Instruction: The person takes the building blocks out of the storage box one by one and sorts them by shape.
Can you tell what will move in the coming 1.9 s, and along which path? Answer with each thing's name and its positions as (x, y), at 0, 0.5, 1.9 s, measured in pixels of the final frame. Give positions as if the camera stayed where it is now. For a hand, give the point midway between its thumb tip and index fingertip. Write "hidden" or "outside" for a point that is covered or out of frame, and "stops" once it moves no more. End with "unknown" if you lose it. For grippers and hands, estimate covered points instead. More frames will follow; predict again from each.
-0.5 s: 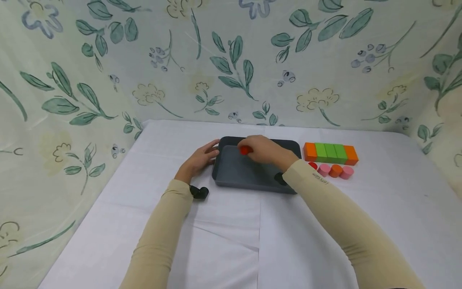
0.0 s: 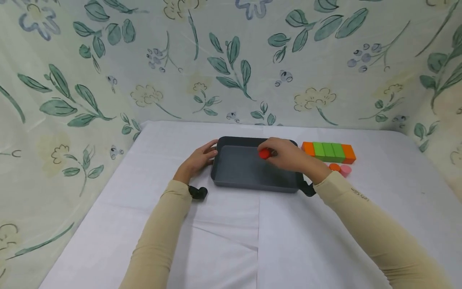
red cylinder block: (265, 153) (279, 153) (362, 169)
right hand: (267, 156) (282, 156) (364, 169)

